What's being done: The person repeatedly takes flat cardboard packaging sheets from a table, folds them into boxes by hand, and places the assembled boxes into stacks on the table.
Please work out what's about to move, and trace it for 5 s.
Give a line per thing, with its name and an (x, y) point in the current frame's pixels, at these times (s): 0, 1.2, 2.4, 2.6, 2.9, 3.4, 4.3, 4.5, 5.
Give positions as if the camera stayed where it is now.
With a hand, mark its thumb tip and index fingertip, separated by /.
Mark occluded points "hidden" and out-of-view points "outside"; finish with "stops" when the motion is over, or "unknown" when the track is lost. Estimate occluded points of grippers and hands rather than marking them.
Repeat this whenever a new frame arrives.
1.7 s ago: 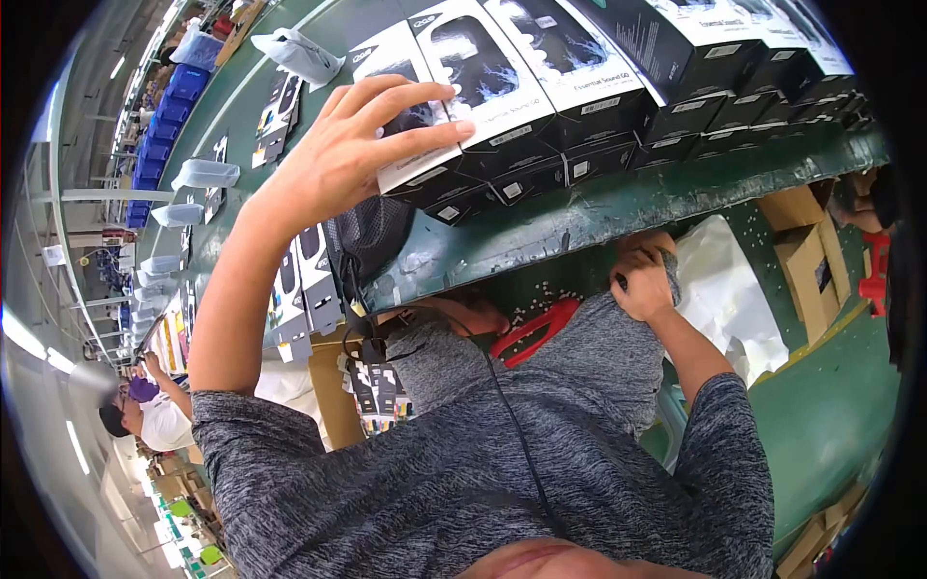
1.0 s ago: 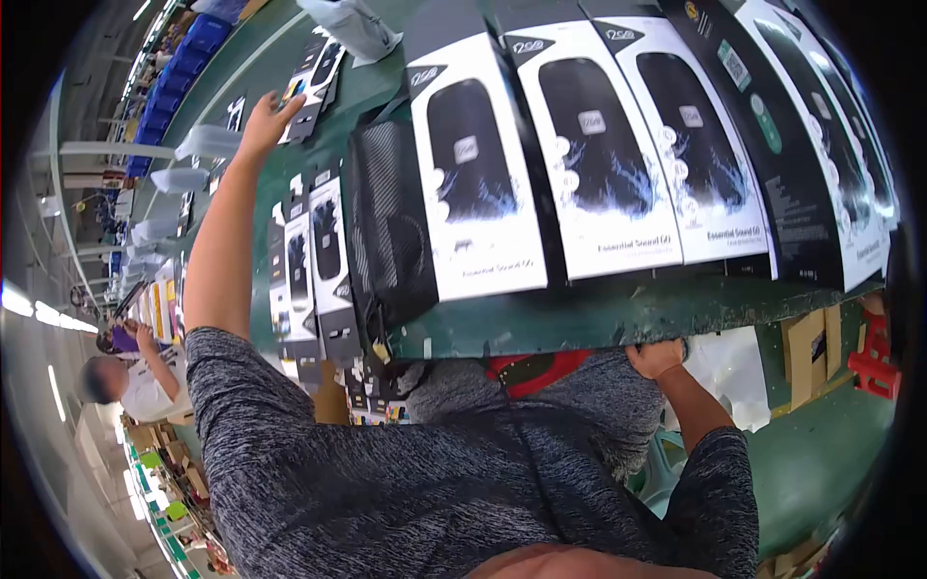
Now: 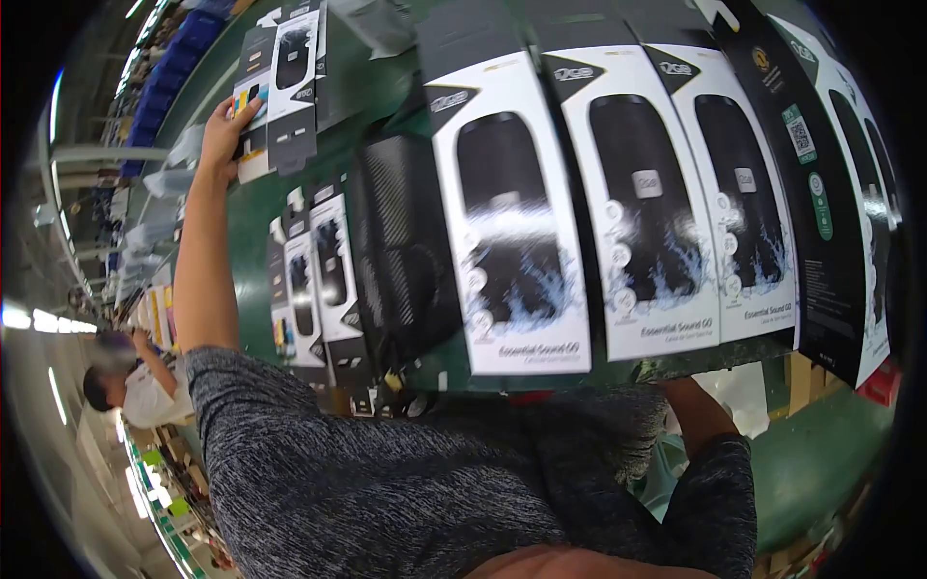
black and white speaker box: (278, 90) (428, 512) (446, 533) (445, 533) (439, 535) (464, 515) (453, 563) (461, 571) outside
left hand: (258, 98)/(249, 96) outside/(436, 510) outside/(472, 497) outside/(465, 496) outside/(466, 494) (463, 533)/(432, 501) outside/(431, 574) outside outside
right hand: (633, 351)/(639, 330) (456, 533)/(451, 496) (477, 534)/(449, 535) (469, 521)/(444, 532) (453, 533)/(432, 540) (470, 550)/(539, 526) (473, 577)/outside outside outside

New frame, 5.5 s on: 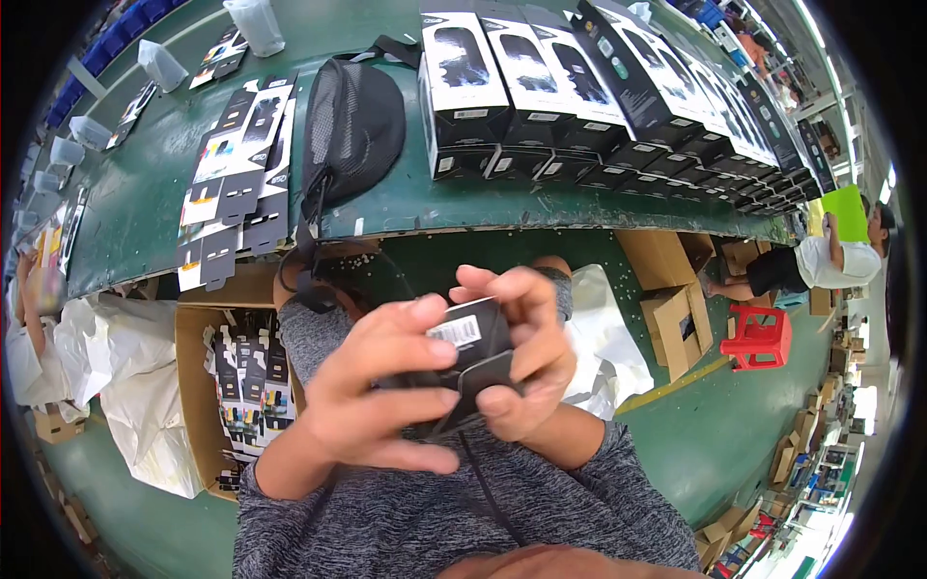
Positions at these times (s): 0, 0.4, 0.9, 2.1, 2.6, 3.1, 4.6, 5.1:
black and white speaker box: (461, 362) (394, 380) (406, 371) (597, 77) (599, 56) stops
black and white speaker box: (220, 56) (220, 56) (220, 56) (220, 56) (220, 56) (220, 56) (277, 33) outside
left hand: (455, 460)/(444, 385) (435, 440)/(418, 321) (438, 434)/(404, 299) (584, 73)/(661, 91) (389, 358)/(411, 330) outside (263, 38)/(255, 45) (134, 49)/(134, 28)
right hand: (467, 409)/(501, 373) (422, 391)/(388, 311) (469, 358)/(391, 313) (539, 287)/(540, 286) (549, 321)/(562, 330) (524, 314)/(542, 317) (454, 232)/(474, 223) (455, 242)/(473, 231)

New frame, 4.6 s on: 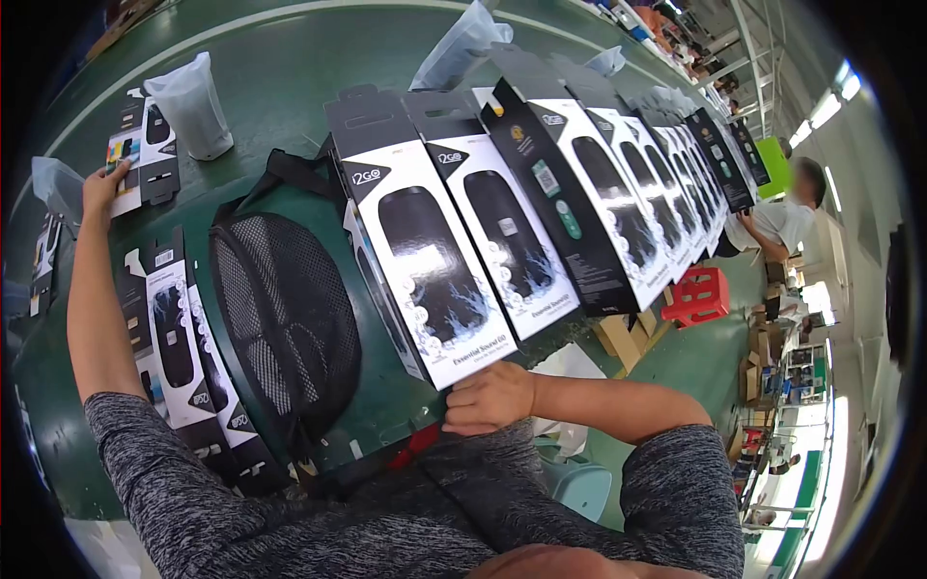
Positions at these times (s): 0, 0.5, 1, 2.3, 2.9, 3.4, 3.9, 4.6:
black and white speaker box: (142, 152) hidden outside outside (516, 548) (528, 575) outside outside
right hand: (453, 427)/(470, 414) (460, 441)/(472, 425) (478, 565)/(457, 546) (481, 572)/outside (493, 548)/(492, 479) (517, 574)/(576, 569) outside/(607, 576) outside

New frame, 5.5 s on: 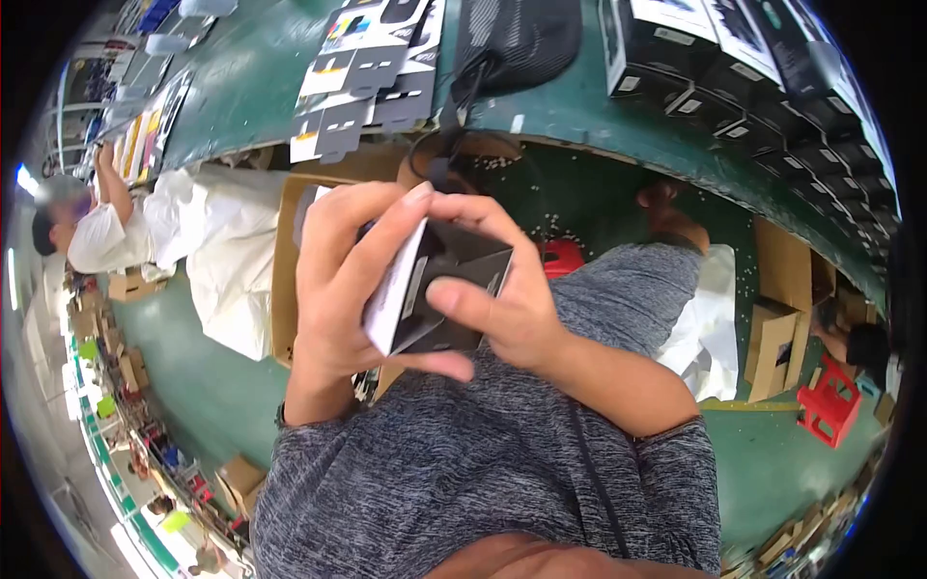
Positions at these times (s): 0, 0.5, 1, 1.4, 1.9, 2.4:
black and white speaker box: (427, 287) (450, 273) (488, 257) (527, 200) (788, 13) (789, 23)
left hand: (477, 370)/(422, 192) (501, 357)/(477, 191) (500, 355)/(475, 163) (549, 236)/(487, 5) unknown
right hand: (433, 296)/(426, 203) (476, 267)/(452, 199) (575, 266)/(494, 202) (605, 240)/(591, 216) (688, 251)/(688, 247) (688, 244)/(689, 242)

